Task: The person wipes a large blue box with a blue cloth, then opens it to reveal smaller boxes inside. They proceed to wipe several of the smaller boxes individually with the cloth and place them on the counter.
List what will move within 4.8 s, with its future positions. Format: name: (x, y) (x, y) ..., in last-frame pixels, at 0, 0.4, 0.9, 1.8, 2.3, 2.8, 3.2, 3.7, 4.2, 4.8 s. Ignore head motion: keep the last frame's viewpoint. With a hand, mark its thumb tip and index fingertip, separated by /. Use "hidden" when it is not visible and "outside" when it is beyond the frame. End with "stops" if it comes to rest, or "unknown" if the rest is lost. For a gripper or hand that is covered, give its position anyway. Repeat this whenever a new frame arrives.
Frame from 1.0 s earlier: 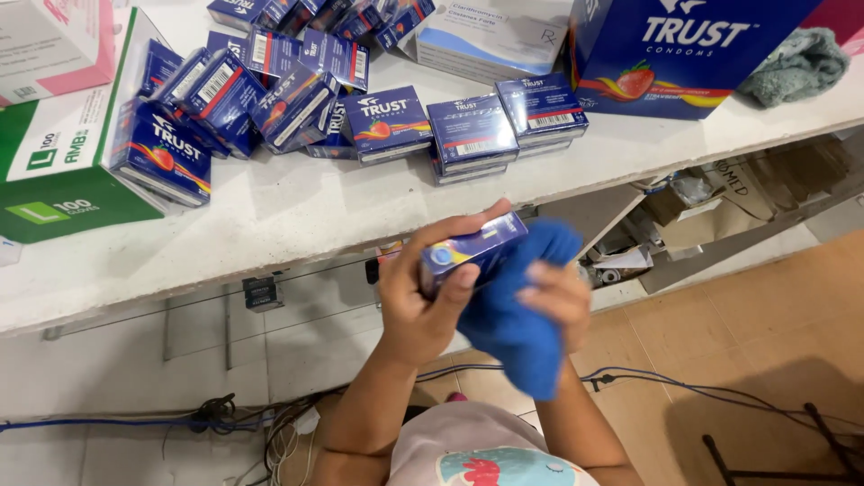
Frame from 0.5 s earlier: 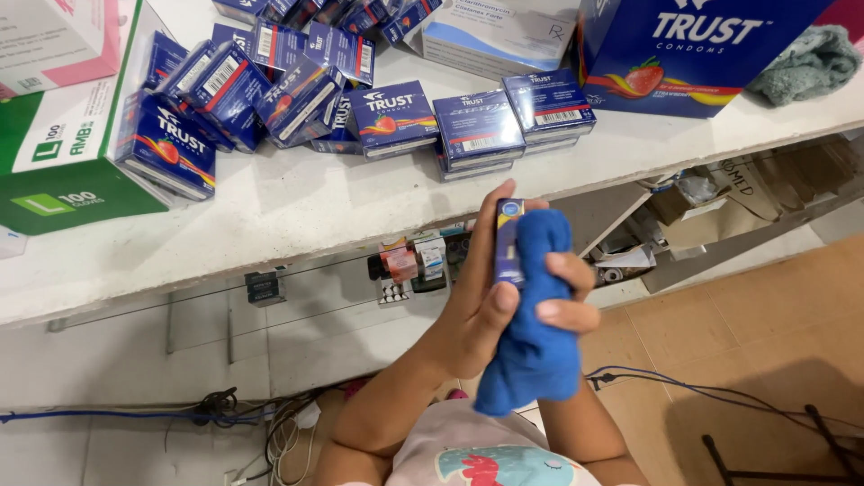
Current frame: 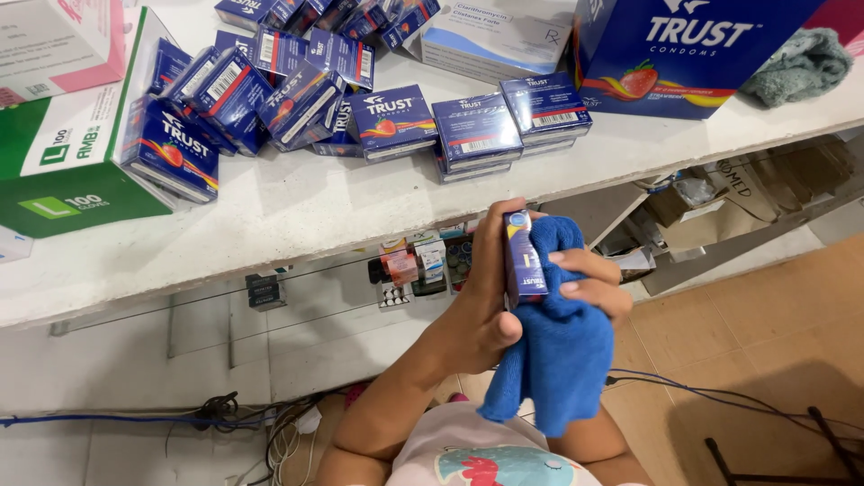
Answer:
blue cloth: (560, 337) (582, 320) (537, 310) (585, 325) (613, 322) (622, 306) (597, 317) (547, 318) (600, 265) (592, 270)
small blue Trust condom box: (522, 259) (520, 268) (500, 269) (532, 312) (540, 314) (552, 338) (507, 274) (516, 254) (510, 241) (518, 270)
left hand: (513, 325)/(522, 202) (549, 331)/(527, 205) (500, 300)/(523, 244) (558, 317)/(575, 280) (546, 327)/(572, 303) (555, 357)/(574, 341) (499, 300)/(499, 253) (506, 261)/(498, 213) (498, 251)/(463, 231) (530, 285)/(509, 237)
right hand: (516, 288)/(577, 291) (511, 234)/(542, 225) (500, 282)/(545, 259) (542, 256)/(605, 258) (544, 266)/(621, 267) (532, 256)/(619, 255) (521, 272)/(613, 276) (508, 301)/(586, 290) (608, 244)/(645, 212) (580, 235)/(595, 211)

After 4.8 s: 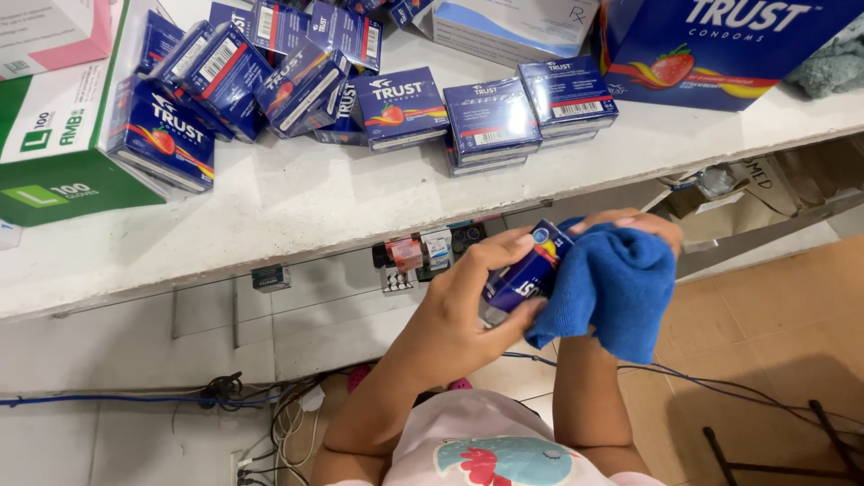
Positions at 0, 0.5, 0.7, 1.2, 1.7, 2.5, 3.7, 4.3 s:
blue cloth: (610, 286) (648, 265) (679, 206) (659, 139) (685, 165) (446, 217) (481, 342) (474, 331)
small blue Trust condom box: (527, 273) (579, 204) (599, 111) (573, 83) (568, 73) stops
small blue Trust condom box: (402, 105) (402, 105) (402, 105) (402, 105) (402, 105) (388, 151) (453, 281) (474, 248)
left hand: (544, 306)/(523, 255) (598, 210)/(626, 208) (593, 123)/(634, 107) (547, 97)/(569, 49) (427, 110)/(447, 59) (336, 184)/(295, 139) (385, 285)/(441, 248) (433, 283)/(438, 205)
right hand: (599, 246)/(617, 222) (600, 207)/(682, 211) (695, 141)/(746, 148) (729, 91)/(771, 80) (706, 91)/(736, 71) (417, 205)/(488, 173) (436, 350)/(489, 349) (437, 305)/(521, 299)

